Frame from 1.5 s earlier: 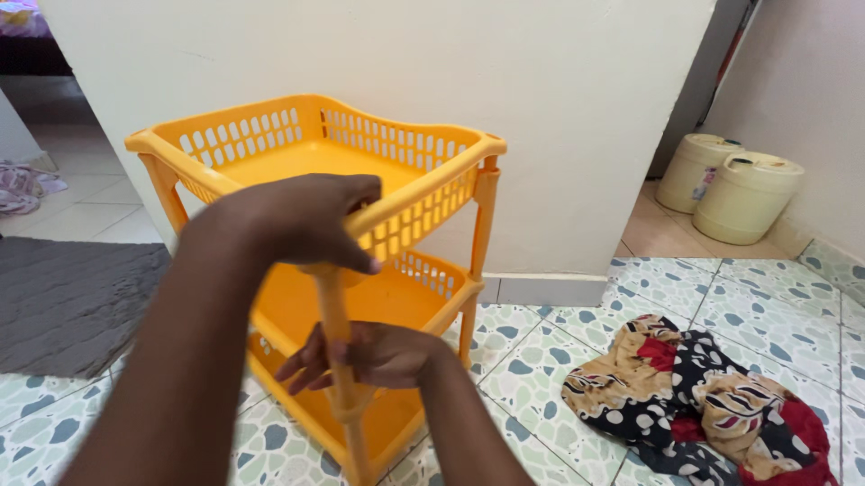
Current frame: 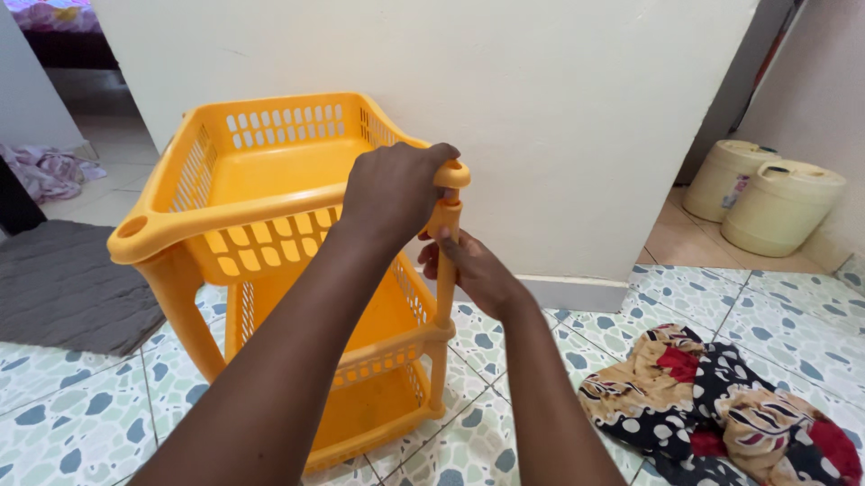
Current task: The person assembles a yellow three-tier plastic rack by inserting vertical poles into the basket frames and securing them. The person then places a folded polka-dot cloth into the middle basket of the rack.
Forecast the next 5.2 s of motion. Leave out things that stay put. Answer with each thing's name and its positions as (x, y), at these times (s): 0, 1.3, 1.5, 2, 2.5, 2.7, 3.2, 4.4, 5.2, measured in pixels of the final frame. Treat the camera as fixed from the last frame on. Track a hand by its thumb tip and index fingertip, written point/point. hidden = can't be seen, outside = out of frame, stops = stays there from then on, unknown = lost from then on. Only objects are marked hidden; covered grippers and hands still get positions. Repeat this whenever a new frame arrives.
left hand: (443, 181)/(449, 154) (425, 206)/(439, 157) (431, 215)/(436, 165) (437, 255)/(443, 167) (441, 226)/(448, 173) (437, 229)/(444, 174) (438, 235)/(433, 165) (474, 211)/(410, 197) (466, 213)/(418, 189)
right hand: (447, 225)/(426, 238) (436, 212)/(437, 219) (437, 212)/(439, 219) (475, 157)/(435, 197) (468, 166)/(434, 194) (472, 161)/(434, 184) (459, 164)/(460, 141) (397, 128)/(402, 168) (491, 178)/(423, 216)

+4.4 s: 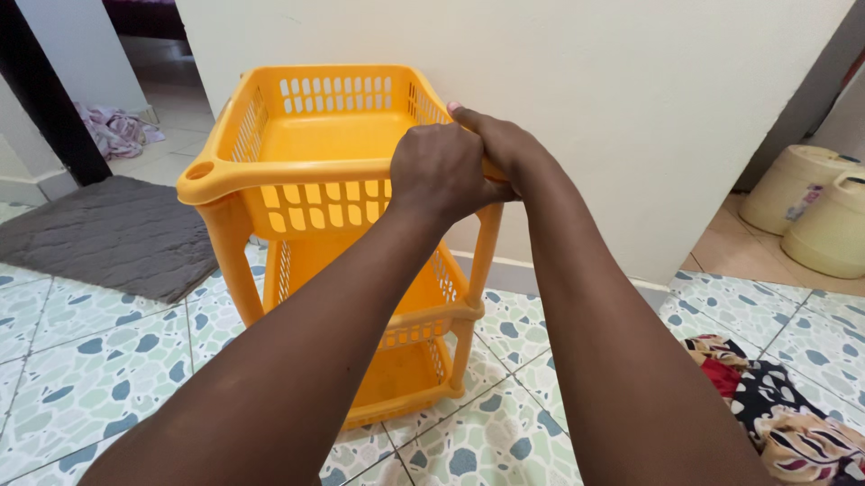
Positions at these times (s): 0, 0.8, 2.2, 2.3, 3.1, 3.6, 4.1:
yellow three-tier plastic rack: (338, 227) (344, 236) (387, 244) (394, 247) (352, 218) (358, 247) (357, 236)
left hand: (525, 198)/(459, 178) (516, 199)/(468, 170) (514, 123)/(478, 179) (511, 141)/(464, 180) outside (258, 100)/(223, 73) (228, 122)/(128, 112)
right hand: (452, 104)/(451, 147) (545, 165)/(466, 200) (449, 244)/(455, 276) (462, 245)/(464, 265) (514, 108)/(558, 71) (461, 120)/(469, 137) (565, 97)/(549, 121)

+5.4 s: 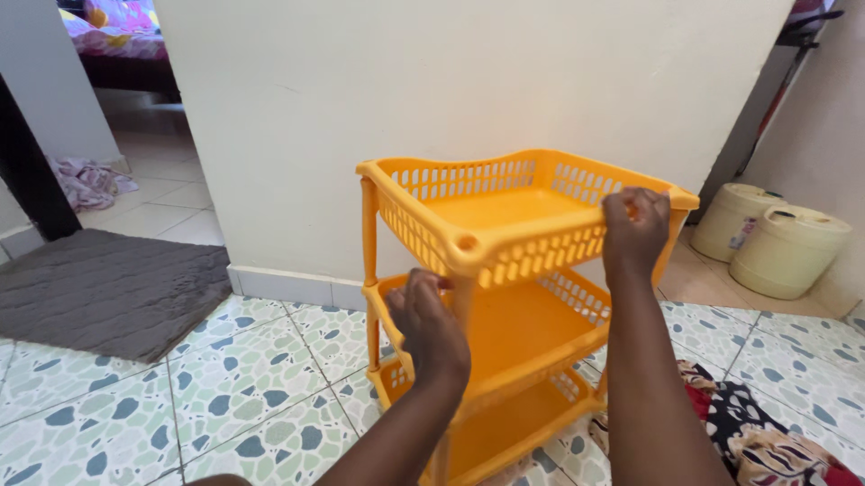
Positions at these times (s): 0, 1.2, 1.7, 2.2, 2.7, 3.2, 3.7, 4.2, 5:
left hand: (427, 278)/(444, 287) (509, 268)/(516, 257) (519, 260)/(505, 259) (558, 232)/(496, 266) (552, 256)/(478, 269) (506, 257)/(465, 287) (488, 236)/(487, 268) (483, 239)/(474, 271) (477, 240)/(466, 275)
right hand: (611, 196)/(615, 202) (474, 391)/(493, 367) (460, 353)/(450, 346) (451, 333)/(455, 348) (432, 337)/(444, 356) (436, 346)/(444, 370) (501, 267)/(442, 314) (498, 273)/(440, 320) (436, 335)/(429, 363)

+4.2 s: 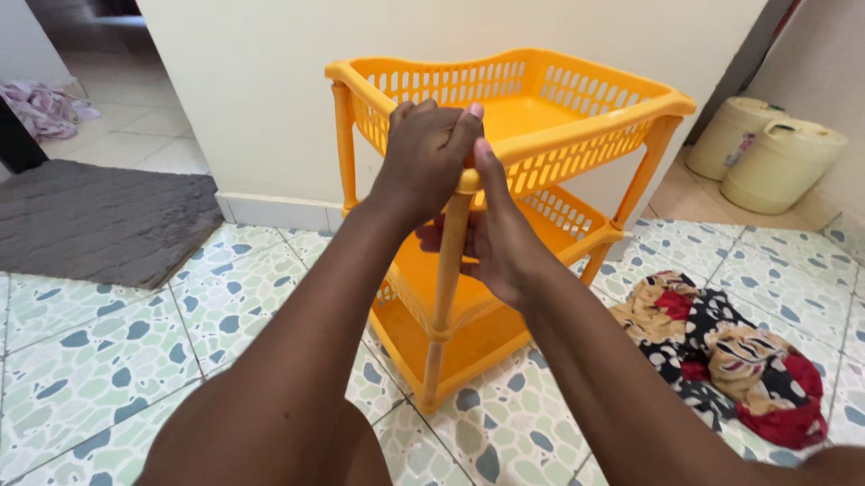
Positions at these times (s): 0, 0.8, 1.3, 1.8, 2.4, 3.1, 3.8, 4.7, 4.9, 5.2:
yellow three-tier plastic rack: (507, 209) (502, 210) (498, 210) (500, 208) (501, 208) (498, 201) (499, 192) (509, 182) stops
left hand: (476, 110)/(466, 154) (470, 110)/(458, 156) (483, 135)/(469, 160) (467, 122)/(460, 164) (447, 126)/(466, 175) (438, 126)/(468, 160) (418, 112)/(354, 88) (429, 241)/(420, 102) (425, 234)/(419, 106) (426, 231)/(417, 111)
right hand: (493, 150)/(431, 211) (426, 231)/(421, 261) (426, 267)/(450, 277) (431, 239)/(427, 264) (505, 131)/(441, 183) (460, 143)/(442, 158) (417, 164)/(470, 158) (421, 232)/(417, 113) (426, 226)/(418, 113) (424, 223)/(419, 113)

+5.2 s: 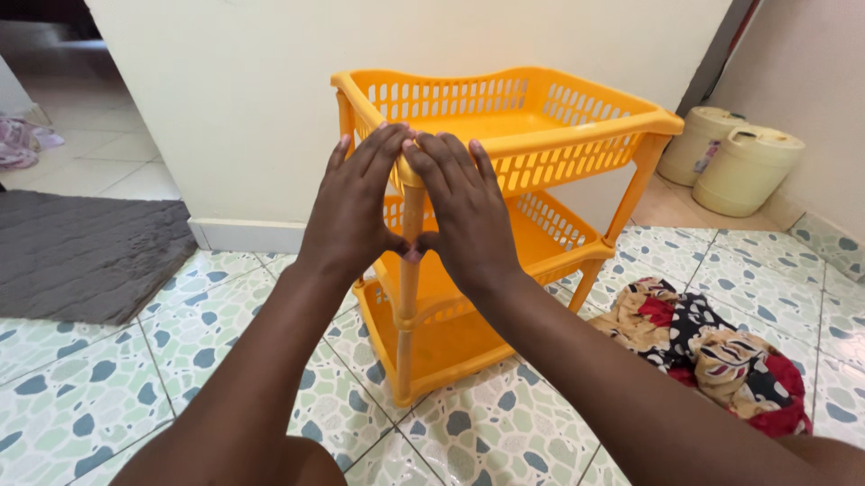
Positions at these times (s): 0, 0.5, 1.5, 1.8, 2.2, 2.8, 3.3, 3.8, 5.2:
yellow three-tier plastic rack: (495, 213) (480, 240) (508, 225) (495, 236) (470, 222) (485, 228) (474, 227) (475, 221) (471, 227)
left hand: (416, 257)/(405, 141) (476, 277)/(463, 171) (434, 196)/(410, 175) (508, 256)/(476, 226) (578, 240)/(541, 207) (616, 185)/(588, 135) (648, 204)/(572, 169) (648, 196)/(580, 161) (655, 179)/(578, 151)
right hand: (414, 250)/(407, 144) (418, 228)/(472, 173) (630, 133)/(637, 164) (654, 120)/(680, 126) (662, 112)/(646, 118) (577, 243)/(577, 219) (577, 226)/(584, 223) (581, 223)/(587, 216) (583, 221)/(600, 217)

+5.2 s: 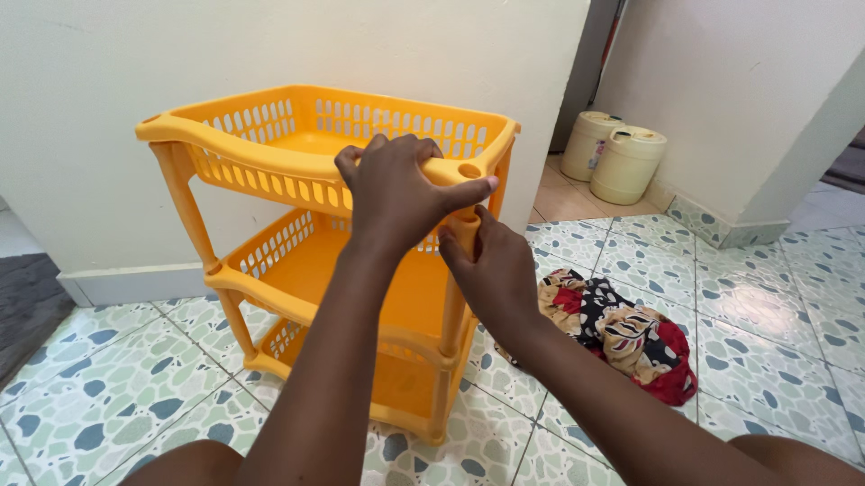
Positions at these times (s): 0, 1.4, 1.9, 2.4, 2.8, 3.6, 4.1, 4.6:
yellow three-tier plastic rack: (335, 250) (328, 248) (321, 249) (319, 247) (332, 244) (324, 241) (327, 247) (320, 242)
left hand: (490, 189)/(431, 168) (500, 192)/(440, 163) (508, 186)/(446, 164) (478, 165)/(450, 157) (488, 177)/(459, 163) (473, 164)/(458, 164) (473, 178)/(462, 157) (458, 250)/(438, 144)
right hand: (440, 232)/(460, 226) (445, 231)/(471, 210) (449, 225)/(478, 220) (458, 223)/(477, 214) (466, 221)/(487, 203) (489, 150)/(445, 181) (486, 156)/(454, 171) (461, 138)/(420, 161)

